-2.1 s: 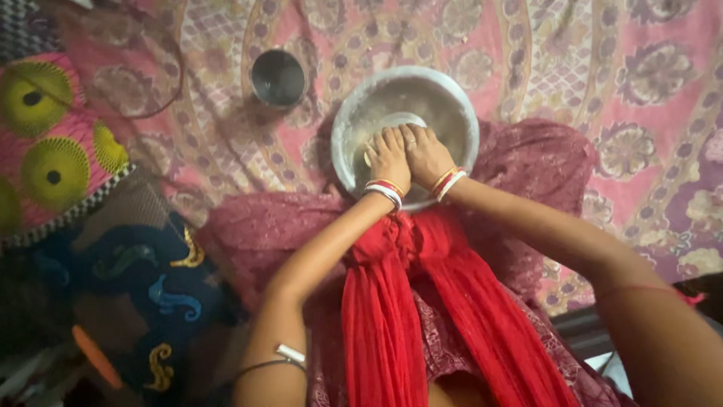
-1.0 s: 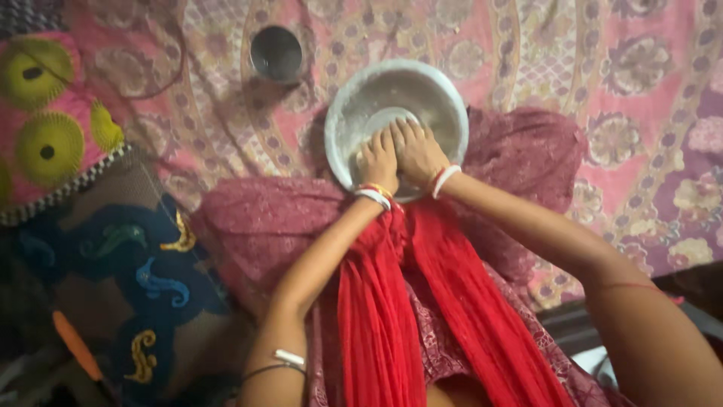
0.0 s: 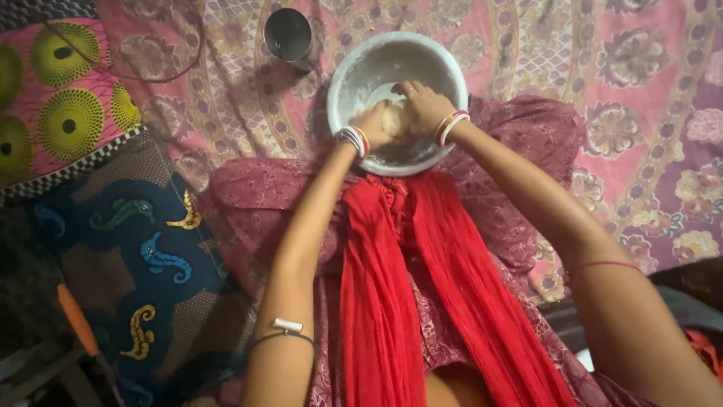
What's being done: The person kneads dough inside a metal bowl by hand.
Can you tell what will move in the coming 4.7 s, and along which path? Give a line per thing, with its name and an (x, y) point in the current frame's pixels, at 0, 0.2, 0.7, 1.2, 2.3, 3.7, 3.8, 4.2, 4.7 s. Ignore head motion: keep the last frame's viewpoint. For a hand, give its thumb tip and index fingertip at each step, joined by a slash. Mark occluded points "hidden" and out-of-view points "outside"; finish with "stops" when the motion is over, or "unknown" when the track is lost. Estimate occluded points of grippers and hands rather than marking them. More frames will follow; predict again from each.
pale dough ball: (393, 120) (391, 122) (384, 88) (394, 128) (390, 81) (386, 77) stops
left hand: (400, 141)/(388, 98) (394, 136)/(387, 97) (379, 99)/(372, 73) (395, 140)/(381, 98) (386, 90)/(379, 62) (345, 65)/(346, 46) (345, 64)/(345, 45) (332, 61)/(346, 40) (359, 59)/(383, 37)
right hand: (401, 131)/(399, 94) (393, 111)/(395, 99) (379, 80)/(384, 67) (404, 138)/(390, 112) (394, 107)/(392, 76) (304, 14)/(305, 12) (294, 10)/(292, 14) (327, 62)/(318, 58) (364, 87)/(376, 43)

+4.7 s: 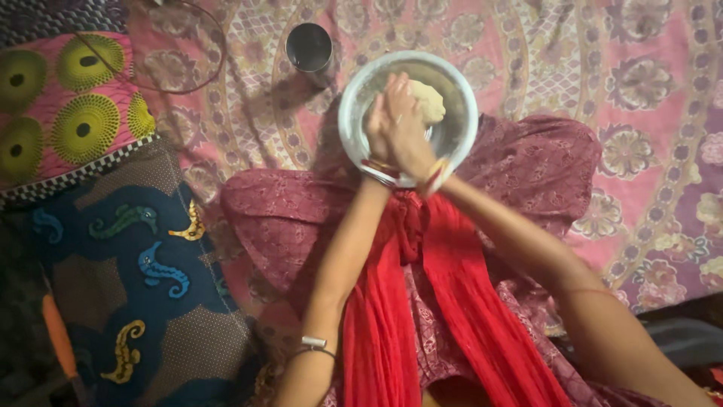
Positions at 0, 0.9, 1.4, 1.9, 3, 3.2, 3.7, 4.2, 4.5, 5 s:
pale dough ball: (423, 103) (392, 124) (400, 150) (401, 127) (403, 144) (401, 122) (399, 129) (400, 146) (394, 123) (396, 123)
left hand: (375, 92)/(399, 73) (391, 139)/(370, 108) (400, 161)/(395, 125) (392, 132)/(390, 110) (398, 140)/(402, 120) (393, 120)/(394, 111) (387, 135)/(380, 107) (391, 140)/(385, 131) (389, 124)/(384, 110) (390, 131)/(378, 105)
right hand: (380, 118)/(394, 78) (398, 140)/(391, 106) (405, 161)/(402, 130) (402, 122)/(399, 105) (405, 142)/(406, 117) (404, 127)/(407, 102) (402, 134)/(410, 112) (396, 132)/(393, 106) (393, 115)/(396, 99) (406, 134)/(410, 105)

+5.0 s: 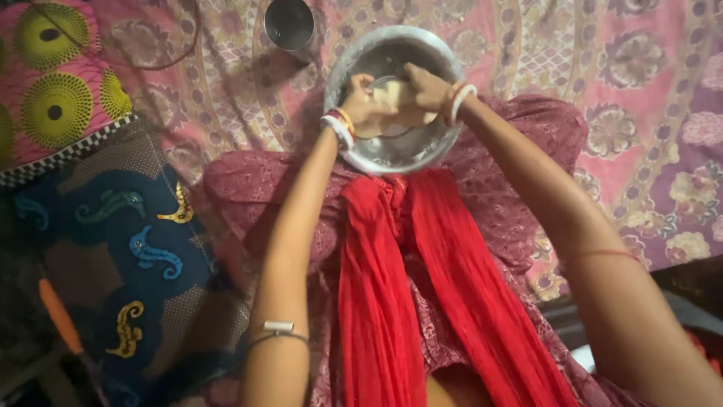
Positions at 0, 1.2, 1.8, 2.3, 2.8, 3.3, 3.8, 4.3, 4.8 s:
pale dough ball: (391, 98) (393, 82) (403, 108) (394, 114) (403, 112) (400, 118) (394, 116) (388, 83) (391, 109)
left hand: (385, 107)/(372, 78) (382, 83)/(380, 69) (400, 107)/(397, 93) (401, 144)/(391, 83) (390, 90)/(385, 73) (400, 101)/(383, 54) (386, 104)/(385, 92) (377, 78)/(378, 67) (384, 126)/(377, 95)
right hand: (402, 110)/(406, 78) (395, 95)/(409, 69) (395, 86)/(386, 81) (411, 138)/(403, 90) (395, 91)/(397, 68) (405, 123)/(398, 99) (398, 105)/(397, 87) (388, 81)/(397, 58) (397, 123)/(398, 85)

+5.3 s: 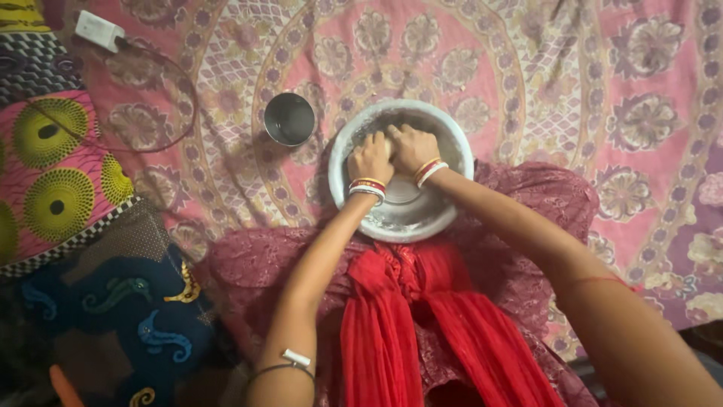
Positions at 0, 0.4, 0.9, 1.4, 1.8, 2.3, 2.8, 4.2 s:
pale dough ball: (392, 151) (381, 138) (395, 167) (392, 145) (385, 123) (397, 159) (391, 142) (387, 134)
left hand: (382, 156)/(381, 140) (377, 143)/(372, 128) (396, 196)/(384, 157) (385, 154)/(385, 136) (378, 128)/(377, 108) (397, 181)/(394, 146) (397, 162)/(387, 125) (381, 142)/(374, 120)
right hand: (393, 150)/(389, 130) (387, 133)/(386, 123) (400, 190)/(395, 143) (394, 147)/(399, 132) (395, 127)/(398, 114) (398, 178)/(403, 145) (402, 160)/(402, 127) (395, 138)/(409, 113)

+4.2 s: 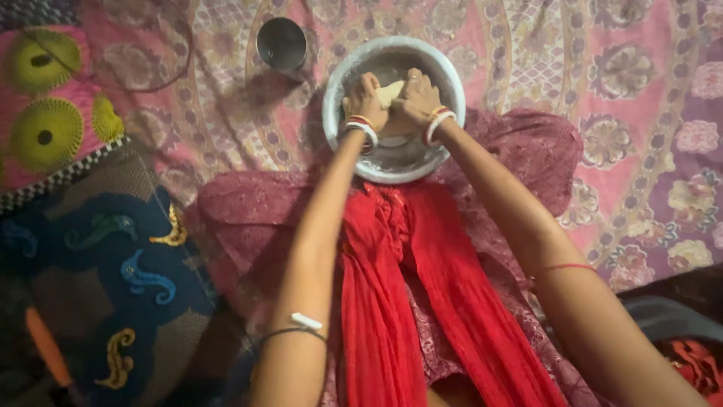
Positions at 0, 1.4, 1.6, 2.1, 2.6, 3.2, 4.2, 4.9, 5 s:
pale dough ball: (386, 99) (384, 121) (382, 129) (385, 109) (389, 105) (394, 129) (396, 128) (388, 140) (387, 134)
left hand: (380, 108)/(373, 84) (387, 127)/(371, 93) (405, 136)/(397, 114) (396, 91)/(397, 89) (388, 98)/(396, 87) (380, 104)/(382, 97) (383, 110)/(378, 83) (385, 135)/(380, 112) (382, 130)/(381, 112)
right hand: (395, 103)/(409, 78) (396, 121)/(396, 88) (408, 132)/(405, 102) (407, 107)/(415, 104) (397, 116)/(421, 91) (407, 120)/(383, 101) (387, 102)/(388, 80) (387, 136)/(391, 102) (393, 128)/(392, 104)

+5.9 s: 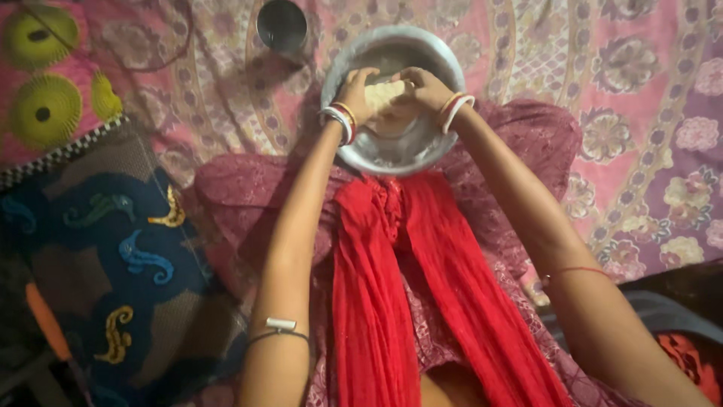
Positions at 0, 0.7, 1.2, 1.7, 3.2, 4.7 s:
pale dough ball: (386, 98) (392, 90) (385, 83) (394, 105) (398, 89) (393, 95)
left hand: (389, 103)/(377, 67) (384, 95)/(386, 71) (378, 90)/(372, 61) (390, 102)/(390, 87) (398, 85)/(374, 56) (390, 106)/(378, 62)
right hand: (395, 103)/(393, 82) (394, 77)/(397, 64) (392, 95)/(389, 64) (391, 103)/(393, 76) (393, 75)/(385, 65) (403, 97)/(404, 69)

